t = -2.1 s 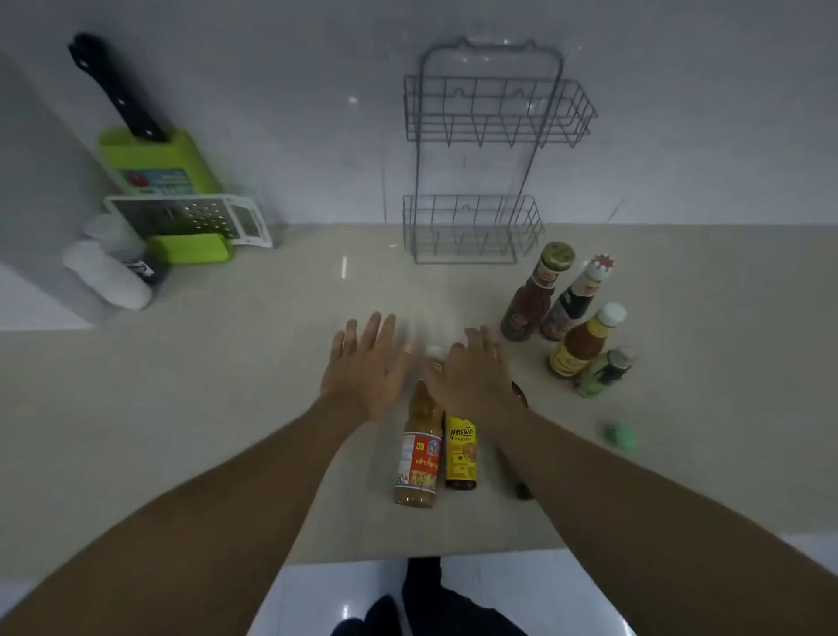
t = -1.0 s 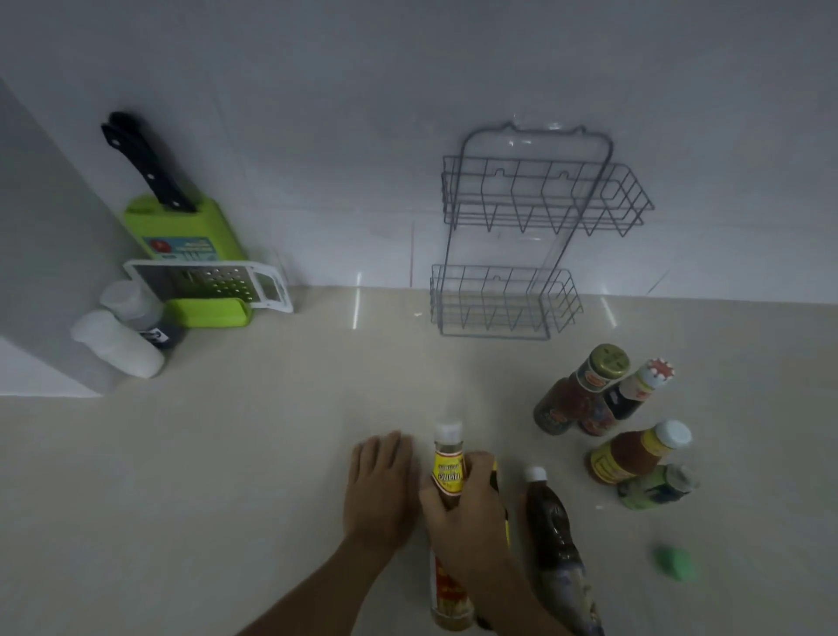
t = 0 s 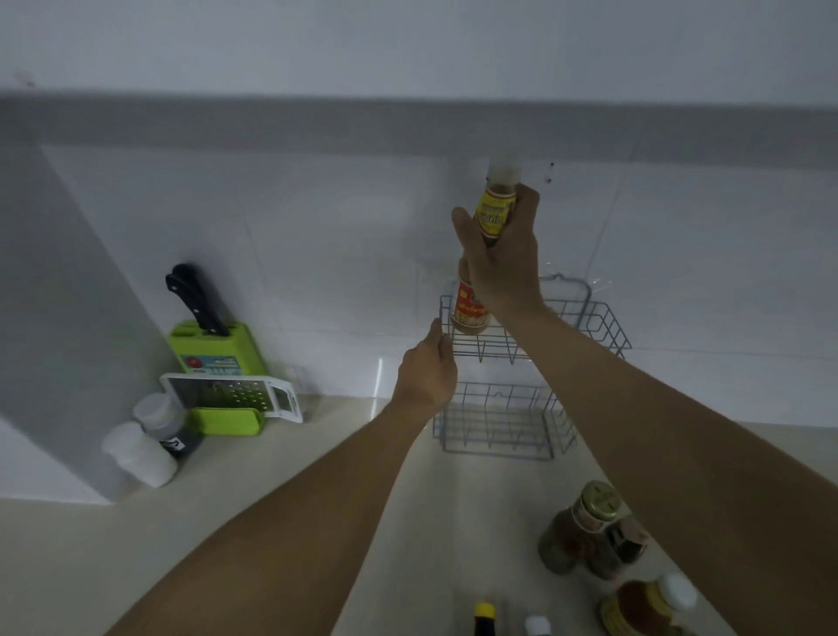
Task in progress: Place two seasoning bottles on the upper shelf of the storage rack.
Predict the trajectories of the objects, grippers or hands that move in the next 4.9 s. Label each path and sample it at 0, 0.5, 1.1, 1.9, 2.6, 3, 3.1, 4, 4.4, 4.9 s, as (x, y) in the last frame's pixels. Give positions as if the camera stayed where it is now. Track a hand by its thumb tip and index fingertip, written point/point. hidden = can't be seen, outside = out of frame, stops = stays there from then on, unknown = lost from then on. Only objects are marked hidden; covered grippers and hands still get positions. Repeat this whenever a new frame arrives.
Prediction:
tall brown sauce bottle with red label: (483, 256) (465, 286) stops
Maggi bottle with yellow cap: (484, 627) (484, 627) (484, 627) outside (477, 557) (525, 314) (527, 284) (502, 308) stops
left hand: (443, 335)/(435, 317) (445, 332)/(445, 316) (458, 356)/(431, 327) (438, 616)/(421, 586) (430, 513)/(421, 491) (459, 363)/(433, 326) (470, 354)/(451, 315) (470, 361)/(456, 318) (469, 392)/(440, 347) (483, 568)/(468, 523)
right hand: (459, 211)/(492, 195) (437, 281)/(468, 251) (454, 334)/(494, 290) outside/(483, 629) (461, 500)/(471, 480) (513, 281)/(534, 258) (516, 256)/(538, 234) (481, 314)/(494, 304) (488, 332)/(540, 307) (506, 557)/(523, 543)

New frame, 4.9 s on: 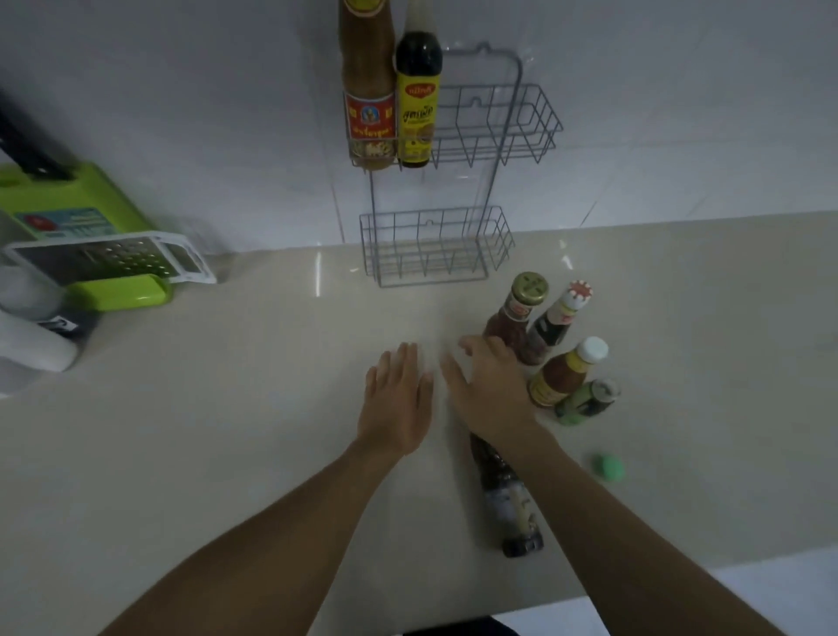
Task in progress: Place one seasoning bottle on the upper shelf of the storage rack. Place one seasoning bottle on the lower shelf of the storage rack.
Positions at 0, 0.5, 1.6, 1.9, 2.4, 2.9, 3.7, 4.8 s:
dark plastic bottle with white cap: (503, 485) (496, 474) (492, 17) (475, 21) (464, 69) stops
red sauce bottle with gold cap: (512, 316) (512, 316) (512, 316) (512, 316) (512, 316) (512, 316) (519, 315) (467, 302)
left hand: (426, 373)/(409, 342) (455, 436)/(423, 386) (394, 149)/(360, 116) (405, 143)/(360, 93) (400, 154)/(363, 107) (423, 246)/(378, 196) (531, 326)/(535, 313) (499, 289)/(493, 280)
right hand: (444, 356)/(460, 345) (461, 440)/(494, 441) (472, 28)/outside (449, 24)/outside (447, 99)/(455, 52) (488, 129)/(519, 91) (508, 278)/(527, 284) (465, 195)/(496, 223)

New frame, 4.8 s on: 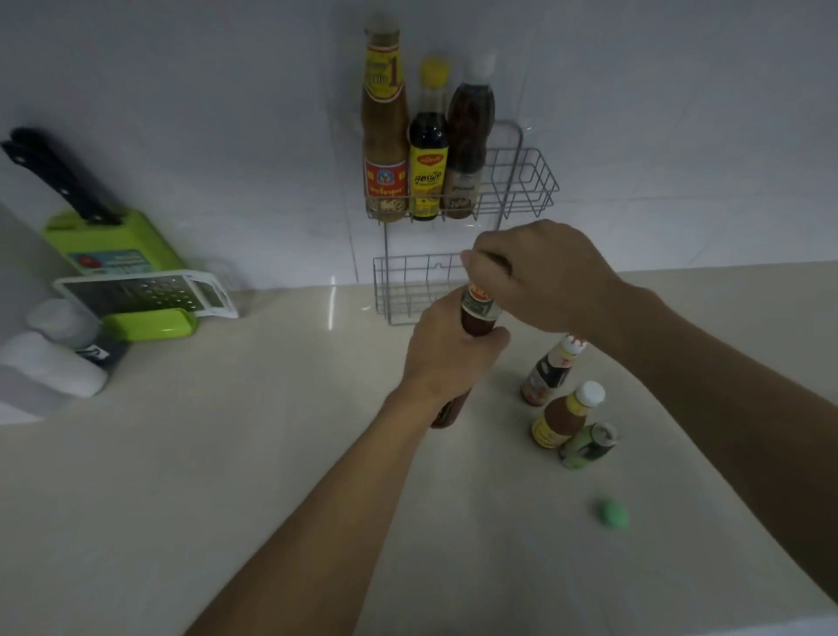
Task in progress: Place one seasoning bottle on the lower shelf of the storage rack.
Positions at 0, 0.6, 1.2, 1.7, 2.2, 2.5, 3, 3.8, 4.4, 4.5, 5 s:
red sauce bottle with gold cap: (465, 348) (462, 361) (451, 369) (442, 288) (394, 255) (395, 266) stops
dark sauce bottle with red-and-white cap: (551, 371) (551, 371) (551, 371) (551, 371) (551, 371) (551, 371) (551, 371) (551, 371) (560, 363) (558, 353) (515, 328)
left hand: (497, 334)/(491, 326) (491, 349)/(486, 344) (484, 350)/(458, 322) (446, 340)/(397, 296) (398, 325)/(366, 294) (403, 320)/(384, 287) (400, 323)/(381, 287) (495, 372)/(487, 330) (570, 370)/(573, 352) (574, 360)/(565, 353) (526, 340)/(513, 341)
right hand: (465, 252)/(494, 276) (452, 259)/(502, 296) (429, 335)/(437, 324) (435, 281)/(441, 267) (387, 259)/(391, 246) (387, 258)/(394, 244) (381, 256)/(389, 244) (472, 252)/(486, 236) (561, 327)/(580, 341) (565, 305)/(593, 329) (524, 259)/(550, 271)

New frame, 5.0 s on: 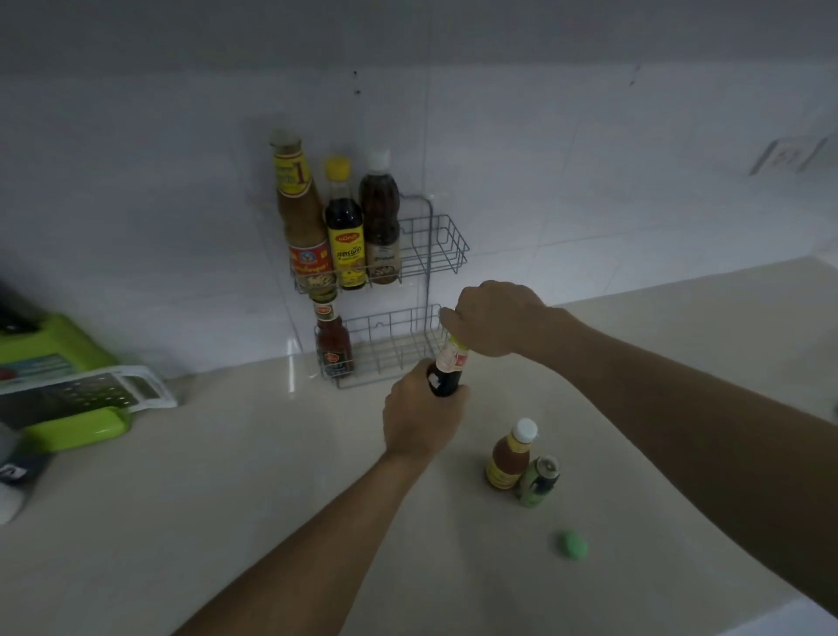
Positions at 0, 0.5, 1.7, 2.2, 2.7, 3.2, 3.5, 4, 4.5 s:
dark sauce bottle with red-and-white cap: (443, 380) (422, 392) (390, 331) (360, 322) (361, 334) stops
orange sauce bottle with yellow label and white cap: (511, 455) (511, 455) (511, 455) (511, 455) (511, 455) (511, 455) (511, 455) (510, 453) (498, 427)
left hand: (458, 389)/(446, 392) (450, 397)/(440, 397) (412, 388)/(371, 340) (355, 378)/(297, 354) (352, 392)/(332, 355) (368, 407)/(338, 369) (427, 434)/(408, 384) (522, 467)/(530, 445) (533, 426)/(517, 420)
right hand: (441, 316)/(467, 323) (401, 309)/(444, 331) (385, 325)/(387, 317) (359, 324)/(357, 317) (355, 331)/(355, 307) (368, 330)/(380, 294) (412, 329)/(423, 293) (506, 401)/(508, 386) (513, 365)/(536, 382)

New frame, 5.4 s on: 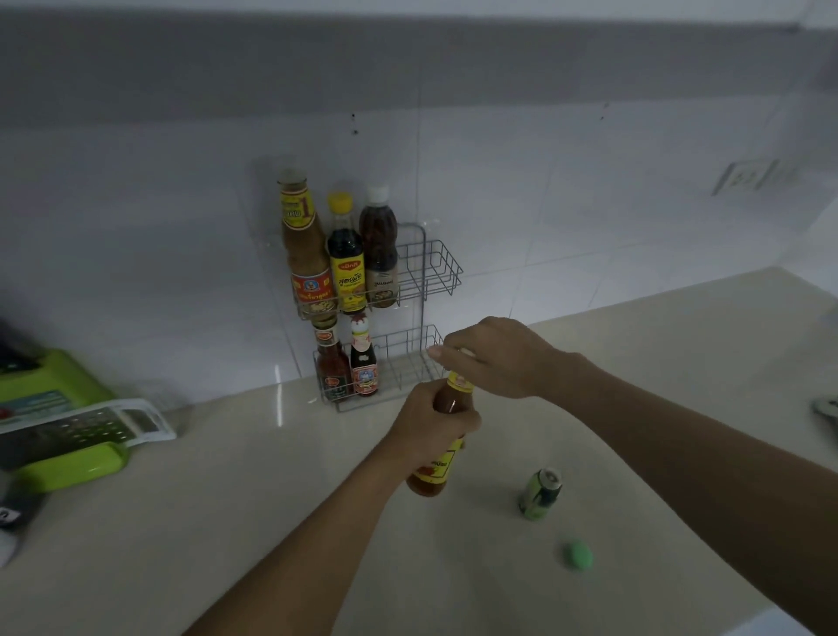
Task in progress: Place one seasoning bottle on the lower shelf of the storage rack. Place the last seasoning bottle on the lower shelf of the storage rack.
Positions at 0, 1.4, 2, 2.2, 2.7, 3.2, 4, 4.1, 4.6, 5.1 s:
orange sauce bottle with yellow label and white cap: (444, 429) (415, 373) (394, 340) (393, 340) (388, 349) stops
small green seasoning bottle: (540, 493) (540, 493) (540, 493) (540, 493) (540, 493) (540, 493) (540, 493) (540, 493) (544, 491) (523, 436)
green bottle cap: (579, 556) (579, 556) (579, 556) (579, 556) (579, 556) (579, 556) (579, 556) (579, 556) (578, 552) (547, 389)
left hand: (475, 419)/(463, 420) (437, 395)/(413, 361) (364, 399)/(323, 372) (367, 408)/(336, 367) (355, 414)/(324, 380) (354, 415)/(329, 382) (528, 490)/(517, 428) (551, 514)/(538, 445) (555, 506)/(552, 483) (545, 449)/(537, 436)
right hand: (434, 342)/(472, 368) (401, 372)/(404, 361) (384, 332)/(393, 322) (384, 338)/(393, 328) (374, 336)/(384, 326) (376, 338)/(388, 333) (520, 387)/(530, 368) (551, 418)/(555, 400) (575, 558)/(566, 540) (544, 403)/(537, 390)

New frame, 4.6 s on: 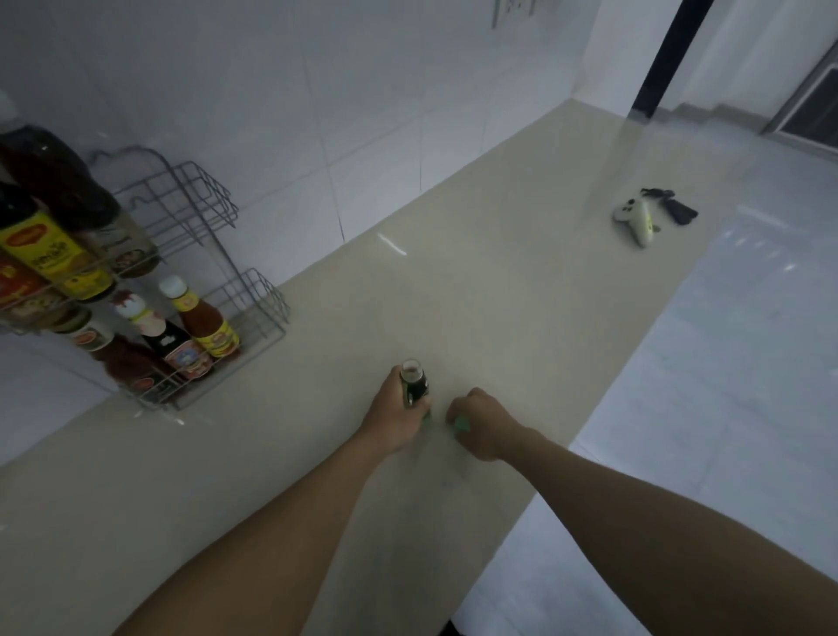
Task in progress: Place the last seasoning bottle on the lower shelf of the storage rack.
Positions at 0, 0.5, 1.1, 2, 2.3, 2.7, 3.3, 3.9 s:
small green seasoning bottle: (415, 389) (363, 353) (304, 349) (299, 346) (281, 341) (237, 331) (225, 298) (235, 314)
green bottle cap: (461, 425) (363, 297) (285, 303) (279, 283) (255, 289) (226, 297) (211, 278) (221, 293)
left hand: (427, 398)/(420, 378) (388, 357)/(375, 348) (336, 350)/(325, 337) (331, 344)/(318, 337) (314, 342)/(288, 314) (276, 360)/(188, 318) (192, 392)/(128, 384) (183, 409)/(135, 381)
right hand: (459, 432)/(450, 419) (363, 314)/(356, 302) (284, 313)/(310, 307) (251, 287)/(315, 294) (245, 291)/(290, 308) (219, 335)/(231, 318) (218, 307)/(218, 286) (217, 319)/(233, 294)

